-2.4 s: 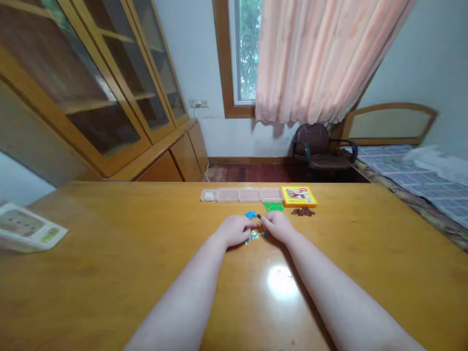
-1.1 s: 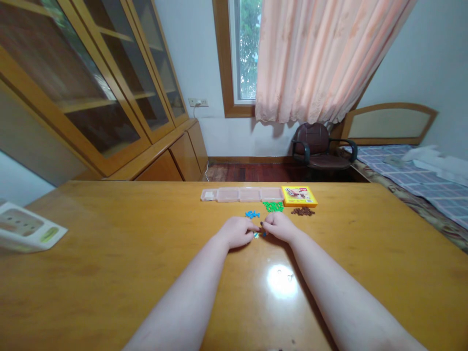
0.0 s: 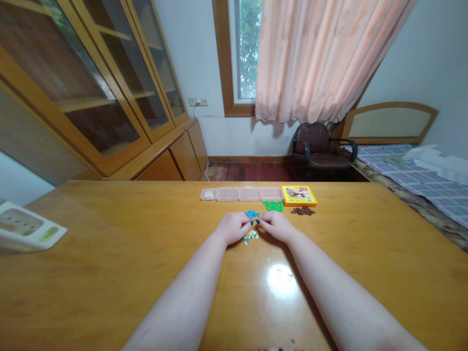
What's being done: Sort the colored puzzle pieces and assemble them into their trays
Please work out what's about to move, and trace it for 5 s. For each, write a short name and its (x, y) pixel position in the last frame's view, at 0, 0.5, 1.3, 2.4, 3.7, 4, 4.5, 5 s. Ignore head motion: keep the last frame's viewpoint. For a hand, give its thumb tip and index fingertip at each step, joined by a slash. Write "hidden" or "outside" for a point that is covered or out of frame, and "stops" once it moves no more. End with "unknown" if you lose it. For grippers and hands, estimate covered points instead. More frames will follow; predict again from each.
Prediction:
left hand: (250, 224)/(247, 231) (253, 230)/(247, 238) (252, 225)/(247, 233) (247, 215)/(244, 224) (255, 253)/(252, 239) (249, 240)/(252, 226) (252, 250)/(244, 229) (254, 249)/(246, 233)
right hand: (258, 222)/(265, 232) (261, 224)/(267, 233) (258, 223)/(264, 233) (257, 231)/(264, 240) (256, 219)/(264, 230) (258, 219)/(264, 230) (257, 229)/(247, 229) (256, 230)/(252, 235)

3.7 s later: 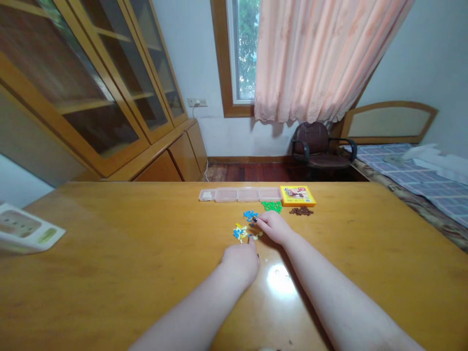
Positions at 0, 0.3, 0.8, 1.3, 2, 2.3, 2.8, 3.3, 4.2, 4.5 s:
bunch of small yellow puzzle pieces: (238, 227) (238, 227) (238, 227) (238, 227) (229, 226) stops
left hand: (253, 254)/(251, 240) (247, 241)/(250, 226) (250, 251)/(242, 230) (252, 250)/(245, 234) (238, 239)/(234, 223) (245, 238)/(239, 223) (238, 235)/(237, 222) (245, 250)/(240, 233) (244, 245)/(239, 229) (242, 241)/(239, 225)
right hand: (255, 219)/(262, 231) (256, 220)/(262, 230) (255, 230)/(246, 229) (254, 231)/(250, 235) (256, 221)/(252, 223) (256, 221)/(253, 224) (256, 219)/(256, 226) (251, 236)/(242, 233) (251, 233)/(243, 229) (251, 234)/(244, 230)

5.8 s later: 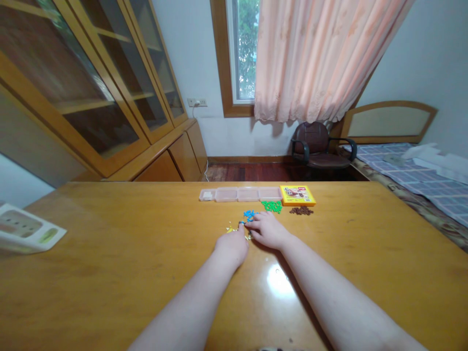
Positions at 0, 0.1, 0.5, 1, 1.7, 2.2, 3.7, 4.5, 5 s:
left hand: (243, 240)/(242, 225) (242, 240)/(241, 225) (243, 241)/(244, 227) (241, 240)/(241, 236) (240, 246)/(240, 236) (242, 248)/(238, 230) (246, 227)/(252, 219) (244, 224)/(246, 211) (243, 224)/(248, 216)
right hand: (252, 231)/(245, 228) (252, 230)/(244, 227) (252, 230)/(244, 225) (251, 227)/(245, 219) (251, 232)/(243, 227) (253, 226)/(245, 221) (255, 218)/(252, 217) (255, 218)/(253, 216) (252, 225)/(249, 227)

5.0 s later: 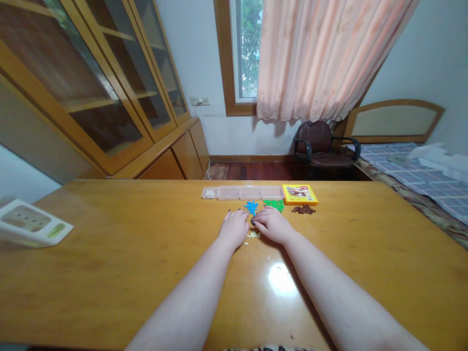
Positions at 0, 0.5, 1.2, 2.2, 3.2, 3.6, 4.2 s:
pile of small cream puzzle pieces: (253, 235) (253, 235) (253, 235) hidden (250, 237) (242, 229) (233, 219)
left hand: (246, 222)/(250, 214) (247, 221)/(247, 209) (252, 221)/(255, 215) (270, 238)/(266, 217) (252, 232)/(259, 223) (254, 245)/(253, 223) (223, 211)/(227, 205)
right hand: (255, 223)/(251, 225) (255, 219)/(254, 214) (255, 221)/(254, 209) (274, 201)/(265, 201) (270, 202)/(264, 205) (269, 204)/(262, 208) (267, 204)/(262, 210)

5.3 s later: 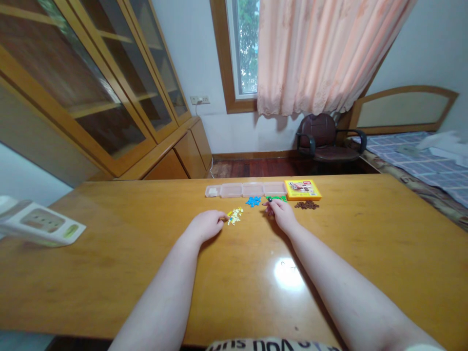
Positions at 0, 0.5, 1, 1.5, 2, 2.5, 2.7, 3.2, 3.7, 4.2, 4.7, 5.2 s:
bunch of small yellow puzzle pieces: (230, 214) (230, 214) (230, 214) (230, 214) (230, 214) (228, 211) (227, 210) (226, 208) (218, 205) stops
left hand: (221, 222)/(229, 220) (219, 222)/(227, 218) (226, 237)/(234, 229) (230, 271)/(231, 248) (262, 225)/(257, 210) (223, 218)/(231, 212) (224, 216)/(229, 210) (224, 210)/(227, 210) (215, 208)/(217, 206) (214, 208)/(218, 205) (228, 212)/(232, 211) (225, 220)/(233, 219)
right hand: (270, 201)/(264, 207) (270, 201)/(264, 207) (270, 201)/(265, 207) (270, 201)/(264, 206) (270, 200)/(265, 206) (269, 201)/(264, 207) (270, 201)/(264, 207) (270, 201)/(265, 207) (269, 201)/(264, 207) (269, 201)/(264, 207) (225, 284)/(221, 295) (228, 265)/(215, 267)

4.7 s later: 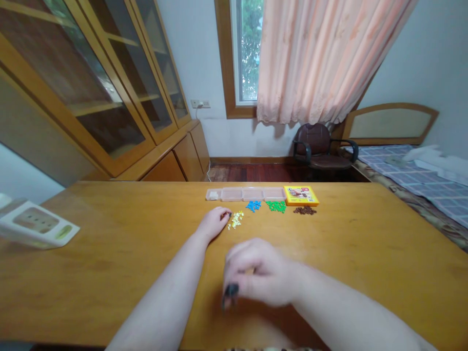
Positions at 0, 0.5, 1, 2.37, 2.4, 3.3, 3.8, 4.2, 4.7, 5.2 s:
left hand: (228, 215)/(232, 215) (225, 224)/(233, 223) (227, 238)/(231, 235) (228, 231)/(235, 222) (228, 231)/(235, 223) (240, 231)/(248, 221) (235, 229)/(241, 220) (234, 228)/(239, 218) (239, 229)/(245, 222) (233, 224)/(237, 215)
right hand: (233, 284)/(227, 296) (234, 266)/(221, 269) (247, 223)/(241, 220) (248, 222)/(242, 217) (248, 223)/(241, 218) (252, 217)/(248, 217) (250, 220)/(245, 219) (250, 221)/(246, 221) (249, 219)/(244, 213) (249, 220)/(243, 214)

